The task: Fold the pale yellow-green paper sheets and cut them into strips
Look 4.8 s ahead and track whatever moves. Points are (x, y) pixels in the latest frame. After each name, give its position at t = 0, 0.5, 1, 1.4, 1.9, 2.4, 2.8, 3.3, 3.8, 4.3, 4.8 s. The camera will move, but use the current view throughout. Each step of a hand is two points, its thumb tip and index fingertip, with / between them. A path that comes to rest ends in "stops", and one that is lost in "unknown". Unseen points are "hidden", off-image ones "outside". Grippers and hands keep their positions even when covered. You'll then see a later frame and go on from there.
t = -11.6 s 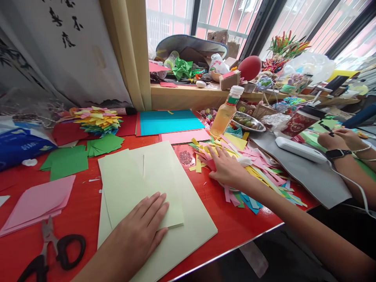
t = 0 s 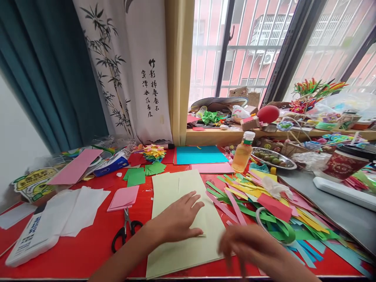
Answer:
pale yellow-green folded paper sheet: (189, 196) (189, 196) (189, 196) (189, 196) (189, 196) (189, 206) (183, 210) (177, 216) (187, 201) (194, 194) (182, 197)
right hand: (215, 222)/(208, 231) (210, 176)/(208, 172) (252, 194)/(247, 183) (257, 195)/(251, 183) (234, 179)/(231, 175) (197, 177)/(194, 177) (190, 186)/(184, 182) (185, 193)/(187, 181) (194, 185)/(191, 175) (212, 173)/(211, 171) (201, 177)/(194, 174)

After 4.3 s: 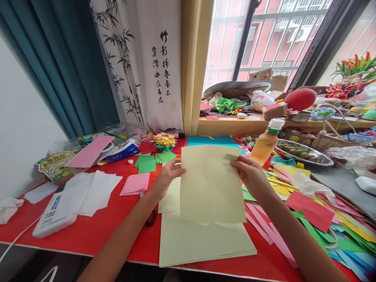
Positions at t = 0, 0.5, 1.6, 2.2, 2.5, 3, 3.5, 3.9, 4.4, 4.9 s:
pale yellow-green folded paper sheet: (210, 185) (197, 187) (200, 243) (203, 245) (204, 244) (203, 245) (203, 245) (210, 242) stops
left hand: (187, 169)/(187, 163) (179, 169)/(178, 174) (201, 193)/(202, 193) (201, 193)/(202, 198) (200, 193)/(201, 197) (199, 193)/(201, 196) (199, 193)/(201, 195) (200, 189)/(200, 192) (203, 194)/(201, 194) (204, 198)/(201, 197)
right hand: (232, 163)/(230, 161) (217, 168)/(209, 164) (205, 194)/(203, 199) (204, 195)/(204, 202) (204, 194)/(202, 201) (203, 194)/(201, 200) (203, 195)/(198, 199) (205, 188)/(202, 194) (204, 190)/(202, 197) (204, 192)/(203, 199)

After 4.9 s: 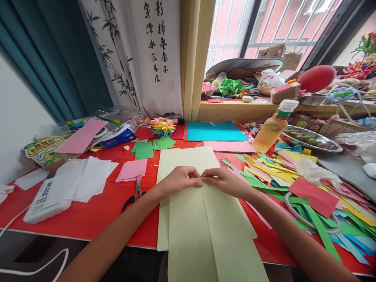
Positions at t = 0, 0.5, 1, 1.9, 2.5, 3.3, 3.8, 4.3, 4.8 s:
pale yellow-green folded paper sheet: (209, 230) (208, 232) (208, 233) (210, 224) (205, 204) (204, 204) (205, 202) (206, 203) (203, 202)
left hand: (204, 184)/(200, 183) (203, 182)/(199, 182) (203, 186)/(198, 187) (195, 171)/(196, 174) (177, 164)/(177, 167) (176, 167)/(176, 170) (175, 169)/(175, 170) (175, 169)/(176, 170) (177, 169)/(180, 164)
right hand: (204, 178)/(203, 186) (204, 179)/(204, 185) (205, 180)/(204, 186) (206, 171)/(203, 162) (201, 175)/(198, 164) stops

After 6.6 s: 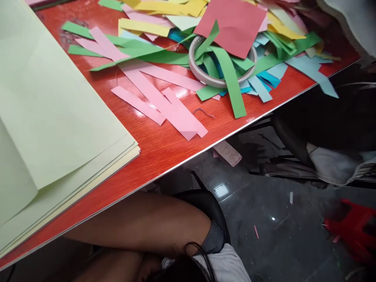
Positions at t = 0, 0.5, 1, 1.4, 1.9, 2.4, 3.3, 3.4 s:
pale yellow-green folded paper sheet: hidden hidden hidden (51, 135) (55, 138) (56, 143) (52, 145) (60, 144)

